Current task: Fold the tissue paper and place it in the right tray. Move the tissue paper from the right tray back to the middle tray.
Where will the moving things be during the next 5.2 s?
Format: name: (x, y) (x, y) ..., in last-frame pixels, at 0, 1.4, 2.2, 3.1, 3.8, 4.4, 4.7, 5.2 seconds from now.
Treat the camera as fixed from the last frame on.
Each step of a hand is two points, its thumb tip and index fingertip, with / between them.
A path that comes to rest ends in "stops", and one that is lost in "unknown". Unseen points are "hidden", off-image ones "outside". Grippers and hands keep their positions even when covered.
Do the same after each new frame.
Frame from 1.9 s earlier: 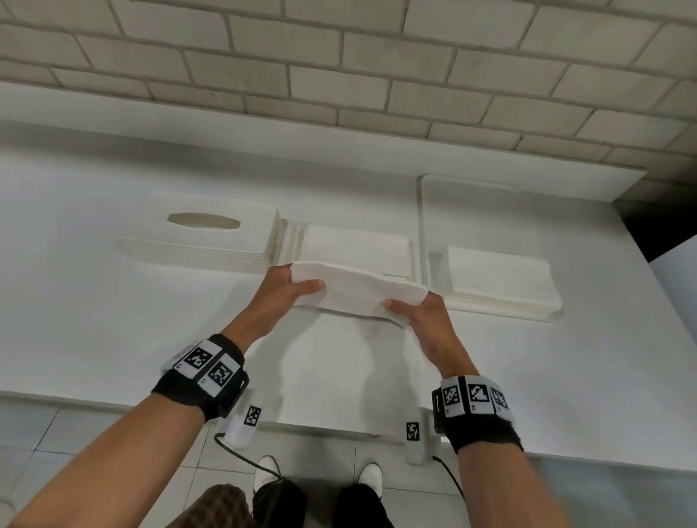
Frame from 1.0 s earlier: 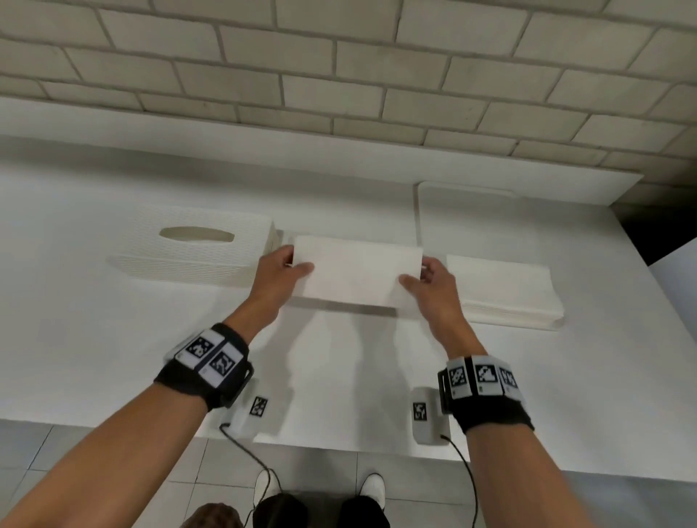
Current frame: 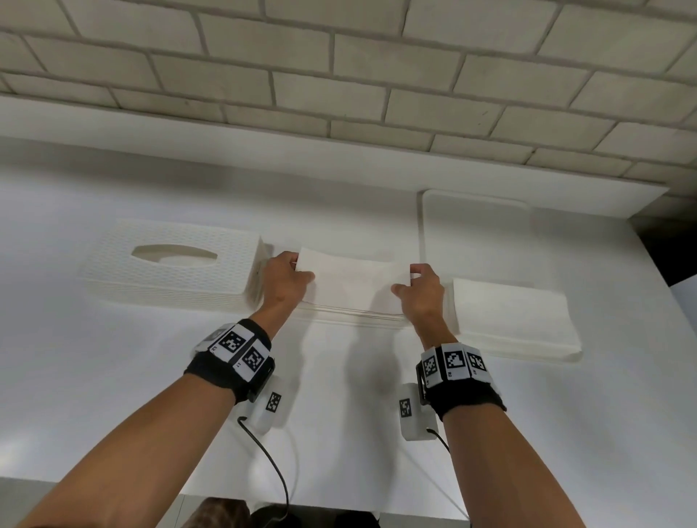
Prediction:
stack of white tissue paper: (514, 314) (502, 313) (516, 311) (564, 249) (338, 351) (339, 348) (349, 328) (355, 270)
left hand: (310, 273)/(304, 261) (460, 309)/(461, 297) (514, 305)/(491, 300) (526, 246)/(521, 244) (286, 370)/(291, 337) (277, 362)/(281, 331) (285, 329)/(290, 314) (303, 264)/(292, 257)
right hand: (395, 284)/(408, 270) (550, 325)/(564, 309) (553, 327)/(564, 311) (644, 297)/(592, 282) (388, 372)/(383, 346) (393, 382)/(384, 353) (407, 348)/(406, 331) (404, 280)/(412, 272)

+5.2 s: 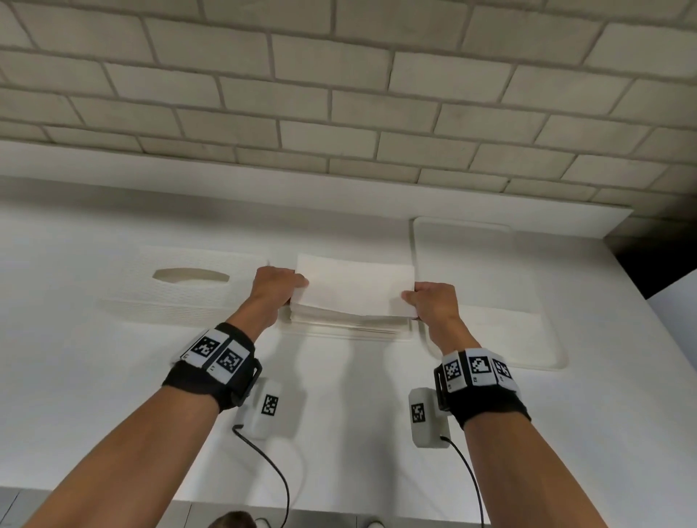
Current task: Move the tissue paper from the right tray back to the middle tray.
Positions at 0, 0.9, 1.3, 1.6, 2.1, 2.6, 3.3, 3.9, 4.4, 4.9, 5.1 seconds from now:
stack of white tissue paper: (354, 288) (358, 288) (348, 309) stops
stack of white tissue paper: (503, 334) (503, 334) (503, 334) (503, 334) (505, 331) (511, 326) (476, 306) (341, 378) (342, 384) stops
left hand: (307, 282)/(298, 276) (300, 292)/(305, 302) (419, 273)/(419, 260) (451, 326)/(459, 322) (462, 326)/(444, 317) (480, 315)/(454, 301) (416, 282)/(426, 275) (291, 366)/(297, 342) (289, 374)/(296, 357) (287, 374)/(295, 359) (287, 361)/(290, 360)
right hand: (399, 295)/(406, 288) (409, 301)/(405, 307) (532, 307)/(518, 307) (558, 337)/(539, 336) (535, 345)/(538, 330) (534, 338)/(542, 326) (526, 288)/(478, 303) (390, 382)/(381, 361) (394, 388)/(386, 370) (398, 391)/(388, 376) (402, 384)/(396, 378)

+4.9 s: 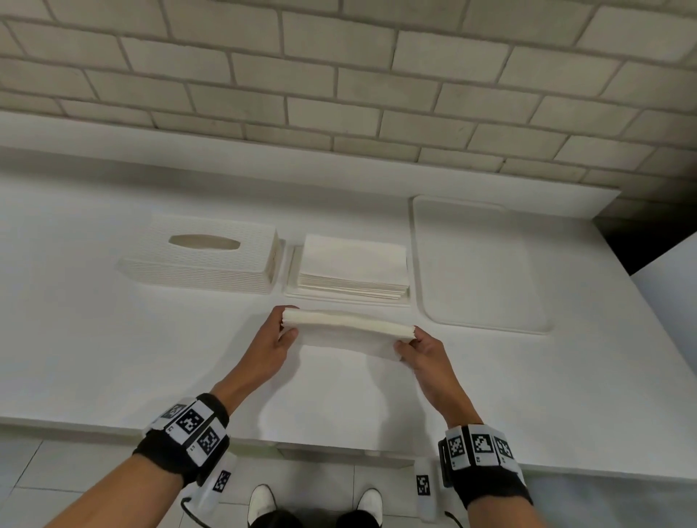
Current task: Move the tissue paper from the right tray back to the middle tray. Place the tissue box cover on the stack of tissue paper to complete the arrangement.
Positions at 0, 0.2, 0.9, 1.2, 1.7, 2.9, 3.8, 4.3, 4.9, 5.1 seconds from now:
stack of white tissue paper: (348, 329) (350, 329) (357, 243) (358, 246) (358, 243) (322, 241) (322, 241) hidden hidden hidden
white tissue box cover: (204, 253) (204, 253) (204, 253) (204, 253) (204, 253) (204, 253) (329, 198) (355, 246) (350, 263) (348, 264)
left hand: (295, 329)/(303, 315) (295, 317)/(298, 317) (309, 243)/(310, 233) (310, 247)/(315, 239) (309, 247)/(319, 243) (167, 223)/(156, 216) (257, 190)/(251, 197) (298, 239)/(291, 243) (295, 256)/(289, 259) (290, 259)/(285, 259)
right hand: (396, 345)/(388, 331) (400, 339)/(394, 333) (409, 252)/(413, 240) (407, 258)/(410, 248) (408, 257)/(411, 247) (279, 228)/(280, 234) (394, 200)/(399, 197) (413, 254)/(411, 245) (407, 267)/(409, 265) (407, 275)/(409, 265)

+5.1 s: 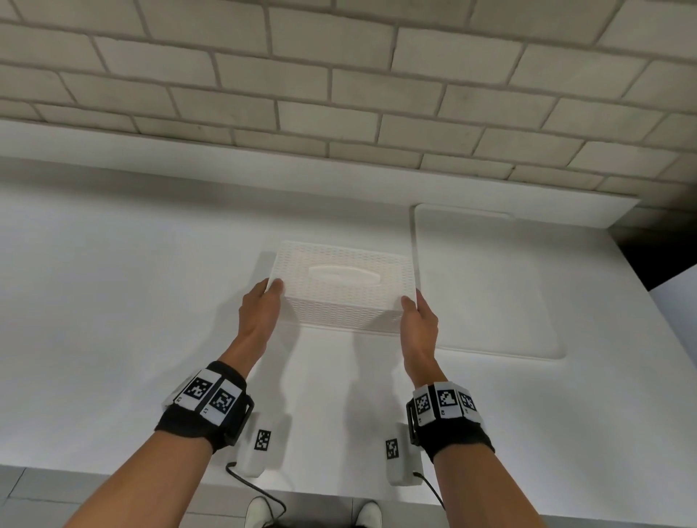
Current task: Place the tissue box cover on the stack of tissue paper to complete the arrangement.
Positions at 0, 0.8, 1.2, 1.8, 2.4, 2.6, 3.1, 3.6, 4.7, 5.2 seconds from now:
white tissue box cover: (343, 285) (337, 297) stops
left hand: (279, 282)/(275, 278) (273, 299)/(271, 289) (272, 284)/(265, 287) (277, 263)/(286, 274) (276, 278)/(281, 281) (277, 279)/(281, 277) (280, 262)/(275, 265) (281, 254)/(273, 242) (334, 287)/(335, 286) (333, 283)/(334, 277)
right hand: (407, 299)/(409, 286) (400, 313)/(394, 310) (406, 299)/(412, 297) (396, 273)/(394, 272) (403, 295)/(393, 295) (404, 296)/(402, 318) (408, 279)/(401, 286) (399, 268)/(397, 273) (342, 288)/(344, 283) (354, 278)/(351, 275)

